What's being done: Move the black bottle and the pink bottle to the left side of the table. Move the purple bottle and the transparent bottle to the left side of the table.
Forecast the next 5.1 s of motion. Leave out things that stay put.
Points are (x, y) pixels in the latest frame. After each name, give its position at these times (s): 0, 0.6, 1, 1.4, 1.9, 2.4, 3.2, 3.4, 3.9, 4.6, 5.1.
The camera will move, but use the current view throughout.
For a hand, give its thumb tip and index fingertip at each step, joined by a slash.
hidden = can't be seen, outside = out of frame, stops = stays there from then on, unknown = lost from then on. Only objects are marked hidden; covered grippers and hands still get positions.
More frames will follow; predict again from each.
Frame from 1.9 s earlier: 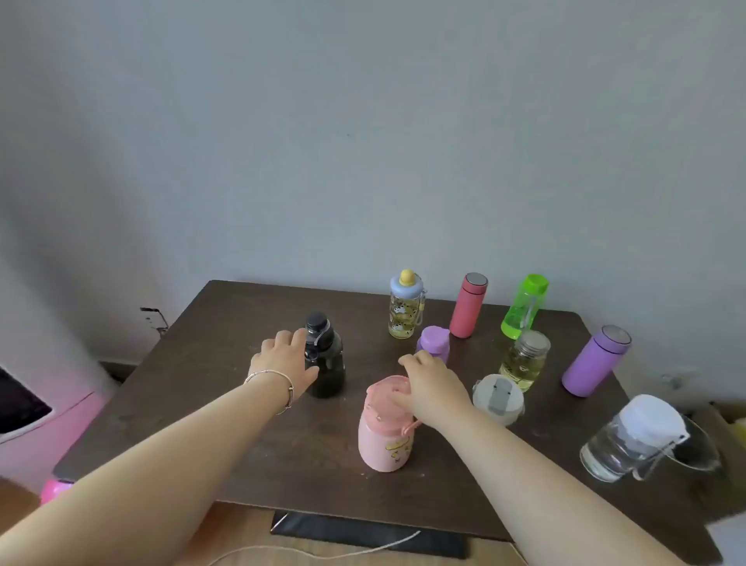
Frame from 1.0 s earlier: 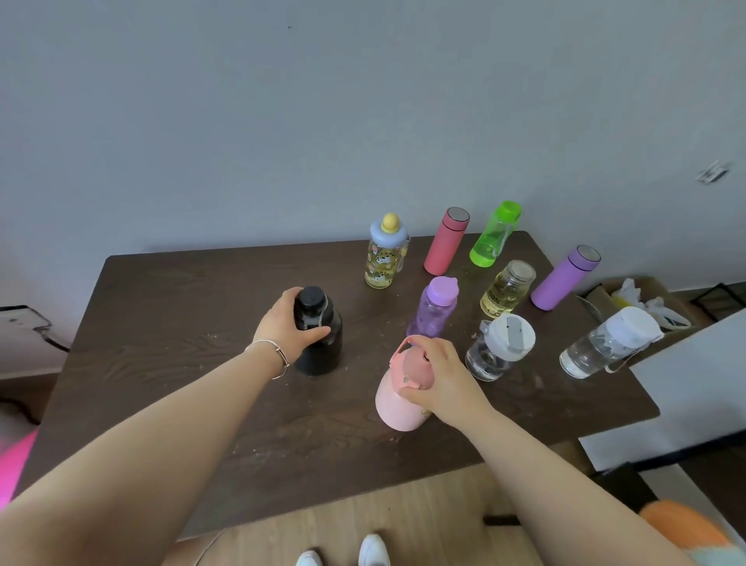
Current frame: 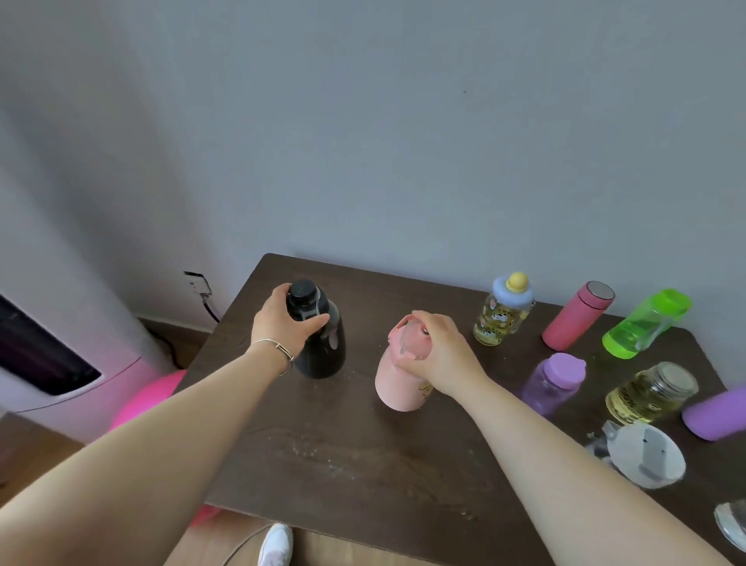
black bottle: (317, 333) (271, 275) (283, 258) (289, 258) stops
wide pink bottle with handle: (404, 366) (334, 285) (332, 265) (330, 266) (332, 267) (337, 264) stops
clear bottle with white and grey flip lid: (636, 455) (636, 455) (636, 455) (636, 455) (636, 455) (636, 455) (636, 455) (636, 455) (636, 455) (636, 455) (613, 458)
left hand: (327, 316)/(293, 285) (271, 256)/(257, 233) (284, 239)/(269, 220) (290, 241)/(275, 219) (289, 241)/(270, 217) (280, 263)/(277, 223) (350, 320)/(346, 273) (403, 356)/(399, 303) (520, 404)/(524, 342) (556, 402)/(569, 351) (558, 396)/(566, 352)
right hand: (399, 358)/(412, 312) (328, 272)/(343, 246) (322, 250)/(337, 229) (317, 249)/(333, 231) (317, 250)/(340, 223) (329, 267)/(342, 234) (427, 327)/(447, 288) (486, 363)/(510, 323) (613, 439)/(652, 398) (614, 459)/(665, 434) (614, 458)/(665, 434)

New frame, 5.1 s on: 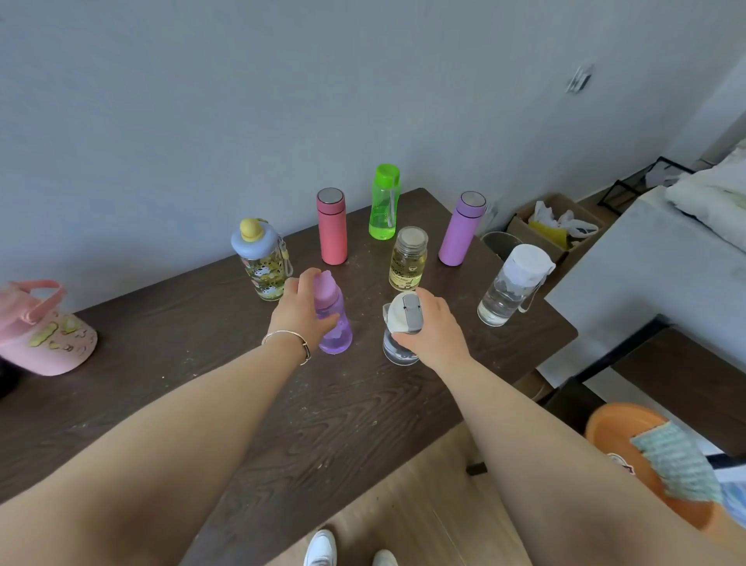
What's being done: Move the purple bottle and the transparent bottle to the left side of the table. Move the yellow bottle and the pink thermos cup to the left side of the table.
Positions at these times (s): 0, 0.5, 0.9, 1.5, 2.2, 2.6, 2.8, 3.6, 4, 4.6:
translucent purple bottle: (331, 314) (272, 338) (163, 402) outside outside outside outside outside stops
clear bottle with white and grey flip lid: (402, 329) (362, 317) (272, 348) (116, 374) (24, 401) (17, 392) (20, 391) stops
left hand: (332, 317)/(319, 274) (275, 344)/(248, 297) (160, 411)/(111, 368) outside outside outside outside outside (67, 417)/(19, 365) (252, 365)/(216, 316)
right hand: (394, 336)/(416, 291) (352, 328)/(372, 277) (255, 368)/(265, 315) (68, 395)/(92, 322) outside outside outside (49, 393)/(37, 330) (186, 367)/(196, 312) (358, 333)/(377, 286)

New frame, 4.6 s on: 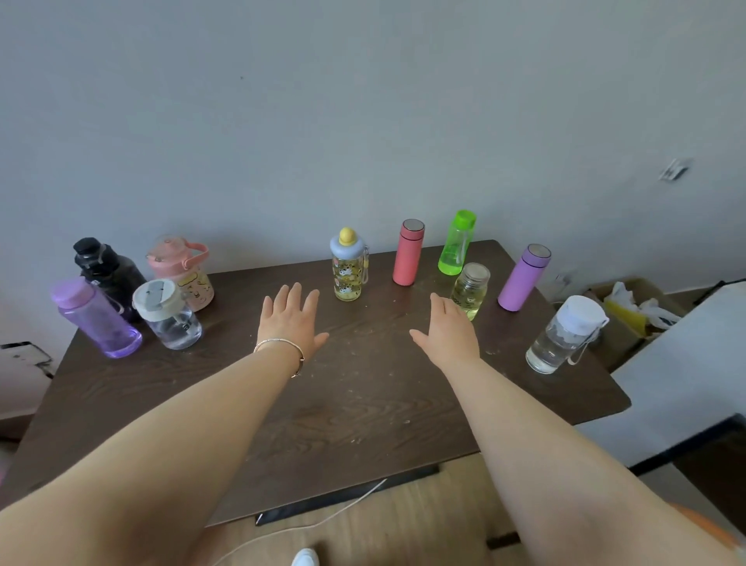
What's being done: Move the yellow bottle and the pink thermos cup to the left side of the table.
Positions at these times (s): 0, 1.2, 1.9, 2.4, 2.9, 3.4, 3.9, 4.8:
yellow patterned bottle with blue lid: (349, 265) (350, 266) (348, 268) (323, 289) (251, 337) (125, 386) (73, 375) (98, 373)
pink thermos cup: (408, 252) (408, 252) (409, 257) (403, 272) (350, 307) (249, 342) (172, 352) (148, 363)
left hand: (327, 329)/(312, 285) (363, 259)/(332, 238) (363, 260)/(337, 243) (338, 281)/(310, 260) (268, 331)/(231, 311) (134, 380)/(79, 368) (59, 371)/(16, 349) (70, 373)/(37, 345)
right hand: (413, 328)/(437, 296) (405, 243)/(429, 232) (400, 249)/(417, 239) (392, 264)/(413, 253) (338, 303)/(358, 283) (227, 341)/(254, 314) (140, 349)/(178, 324) (114, 364)/(150, 336)

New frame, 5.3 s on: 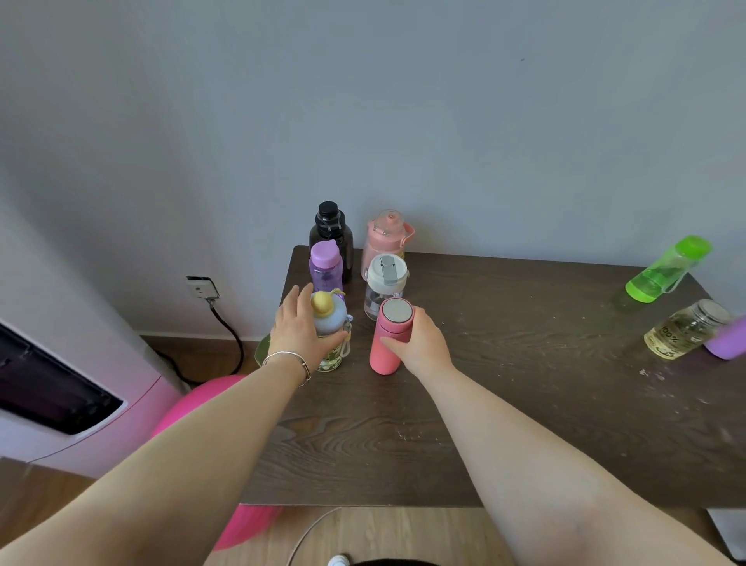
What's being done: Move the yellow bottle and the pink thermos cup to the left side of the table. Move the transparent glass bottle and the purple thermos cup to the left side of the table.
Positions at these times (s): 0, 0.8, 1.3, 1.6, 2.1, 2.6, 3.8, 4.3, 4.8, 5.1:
glass bottle with metal lid: (687, 329) (687, 329) (687, 329) (687, 329) (687, 329) (687, 329) (680, 322) (624, 319) (577, 366) (541, 405)
purple thermos cup: (729, 340) (729, 340) (729, 340) (729, 340) (729, 340) (729, 340) (728, 319) (677, 328) (628, 347) (593, 377)
left hand: (344, 334)/(308, 287) (506, 349)/(493, 294) (629, 372)/(619, 315) (652, 350)/(645, 295) (714, 335)/(708, 282) (727, 339)/(705, 290) (707, 332)/(689, 292) (651, 330)/(633, 284) (607, 381)/(575, 327) (572, 421)/(535, 365)
right hand: (381, 340)/(404, 310) (587, 360)/(607, 324) (741, 391)/outside outside outside outside outside (721, 322)/(725, 287) (676, 351)/(684, 313) (641, 382)/(640, 344)

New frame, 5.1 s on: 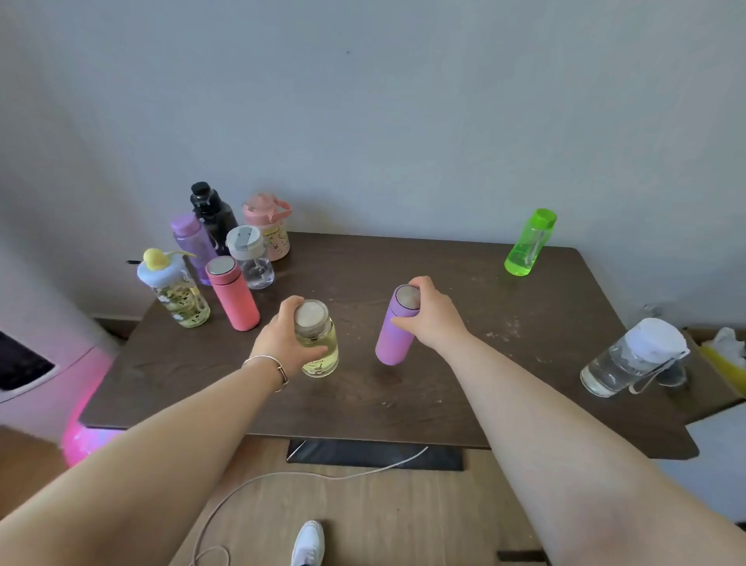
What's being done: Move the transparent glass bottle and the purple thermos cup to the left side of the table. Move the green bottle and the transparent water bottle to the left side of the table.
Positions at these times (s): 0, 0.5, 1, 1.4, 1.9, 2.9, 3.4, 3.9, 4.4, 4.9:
glass bottle with metal lid: (316, 338) (209, 352) (153, 344) (153, 342) (160, 340) stops
purple thermos cup: (397, 326) (286, 330) (212, 332) (203, 334) (203, 335) (210, 337) stops
left hand: (328, 349)/(305, 303) (214, 364)/(194, 315) (150, 356)/(137, 309) (149, 354)/(137, 309) (154, 352)/(145, 307) (174, 328)/(168, 279) (265, 311)/(258, 263) (434, 326)/(426, 275) (521, 300)/(519, 256) (551, 255)/(552, 220)
right hand: (400, 319)/(411, 288) (282, 324)/(295, 290) (200, 326)/(218, 294) (191, 330)/(207, 297) (190, 332)/(204, 300) (221, 332)/(235, 288) (336, 321)/(354, 287) (524, 346)/(546, 317) (624, 339)/(660, 319) (625, 334)/(669, 322)

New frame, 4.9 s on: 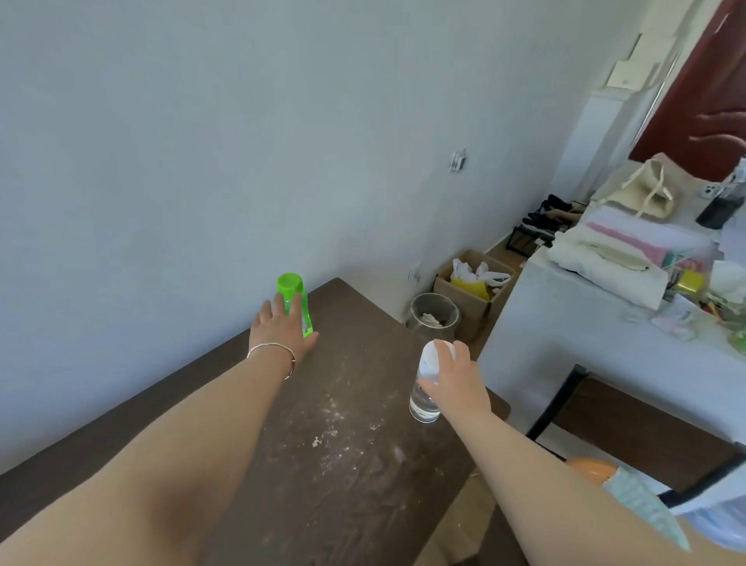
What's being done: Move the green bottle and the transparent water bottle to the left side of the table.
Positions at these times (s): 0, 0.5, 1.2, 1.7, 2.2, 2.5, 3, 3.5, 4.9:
green bottle: (295, 303) (295, 303) (302, 312) (323, 319) (303, 411) (223, 554) outside outside outside
clear water bottle with white cap and strap: (429, 383) (429, 383) (431, 385) (421, 388) (399, 410) (335, 475) outside outside outside
left hand: (316, 332)/(295, 295) (308, 298)/(287, 270) (309, 297)/(296, 277) (333, 305)/(316, 280) (315, 398)/(280, 368) (232, 542)/(177, 512) outside outside unknown
right hand: (418, 374)/(438, 339) (421, 368)/(438, 338) (421, 369)/(438, 337) (410, 377)/(426, 343) (400, 419)/(409, 373) (341, 509)/(333, 451) outside outside unknown

